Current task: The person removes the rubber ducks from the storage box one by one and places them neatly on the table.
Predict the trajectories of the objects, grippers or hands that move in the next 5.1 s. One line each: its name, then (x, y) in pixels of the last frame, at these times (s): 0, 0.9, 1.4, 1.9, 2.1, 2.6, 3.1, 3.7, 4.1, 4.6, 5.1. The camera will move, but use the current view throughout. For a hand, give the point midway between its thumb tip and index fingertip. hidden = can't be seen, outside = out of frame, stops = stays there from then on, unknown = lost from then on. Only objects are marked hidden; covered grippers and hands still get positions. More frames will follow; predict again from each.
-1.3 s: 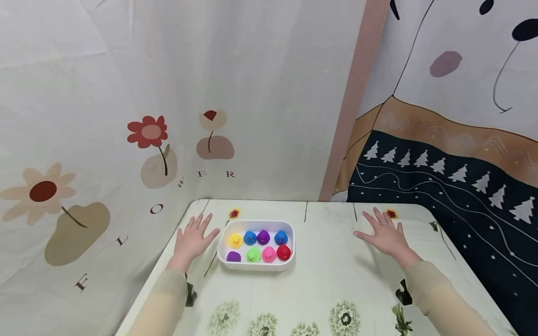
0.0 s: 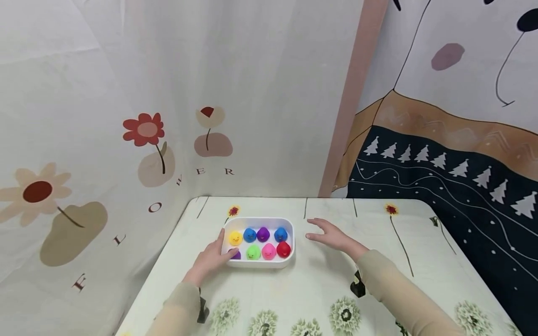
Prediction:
red rubber duck: (283, 250) (283, 250) (283, 251) (283, 251) (283, 251) (281, 247) (281, 241) (283, 236) (286, 232) (297, 230) (305, 229)
right hand: (300, 228) (275, 245) (274, 249) (275, 251) (275, 251) (273, 246) (274, 242) (275, 237) (279, 233) (288, 230) (296, 229)

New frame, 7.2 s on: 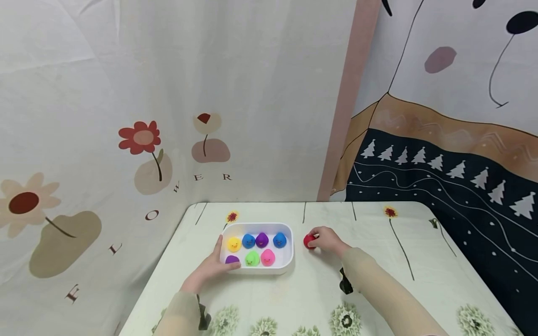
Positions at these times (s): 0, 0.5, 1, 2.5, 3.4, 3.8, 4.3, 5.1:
right hand: (301, 241) (293, 231) (277, 228) (270, 238) (271, 240) (271, 241) (269, 242) (274, 234)

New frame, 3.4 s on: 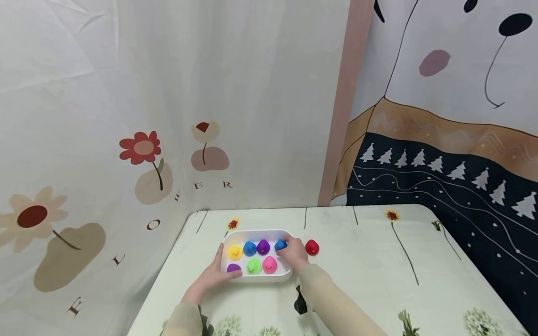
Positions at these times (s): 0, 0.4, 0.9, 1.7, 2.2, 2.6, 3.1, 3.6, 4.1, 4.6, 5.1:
blue rubber duck: (281, 245) (280, 246) (278, 246) (283, 238) (286, 234) (291, 231) (302, 229) (316, 232) (324, 236) (329, 241) (329, 245)
right hand: (272, 246) (272, 247) (270, 248) (275, 240) (279, 235) (284, 232) (295, 230) (309, 232) (317, 237) (323, 242) (324, 245)

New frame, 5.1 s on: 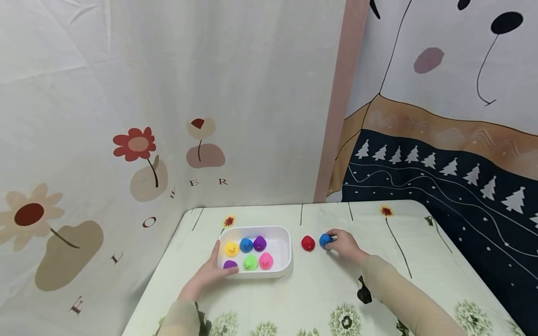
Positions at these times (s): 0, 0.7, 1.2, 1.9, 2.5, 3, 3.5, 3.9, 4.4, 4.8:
right hand: (320, 241) (321, 242) (309, 231) (272, 232) (254, 249) (254, 258) stops

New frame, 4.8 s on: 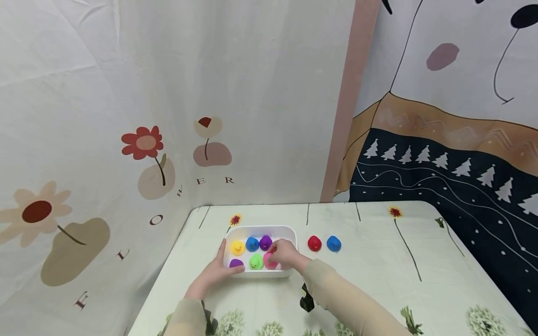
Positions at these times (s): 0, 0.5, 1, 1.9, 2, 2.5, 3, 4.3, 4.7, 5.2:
pink rubber duck: (270, 260) (269, 257) (270, 252) (282, 243) (286, 242) (303, 237) (320, 235) (350, 239) (352, 242) (351, 243)
right hand: (261, 261) (259, 258) (261, 253) (274, 242) (277, 241) (294, 236) (311, 233) (342, 237) (344, 241) (344, 244)

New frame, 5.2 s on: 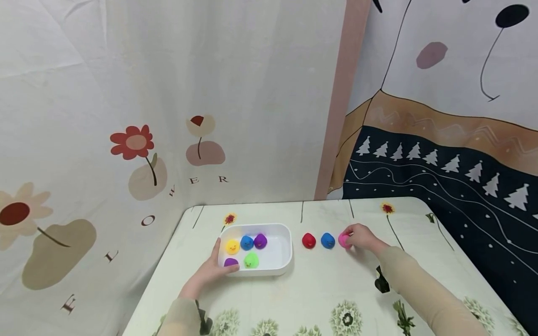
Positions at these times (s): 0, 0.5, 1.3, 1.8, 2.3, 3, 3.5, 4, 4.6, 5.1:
right hand: (337, 241) (327, 228) (282, 221) (264, 225) (256, 232) (251, 240) (250, 243) (251, 245) (253, 249) (253, 252)

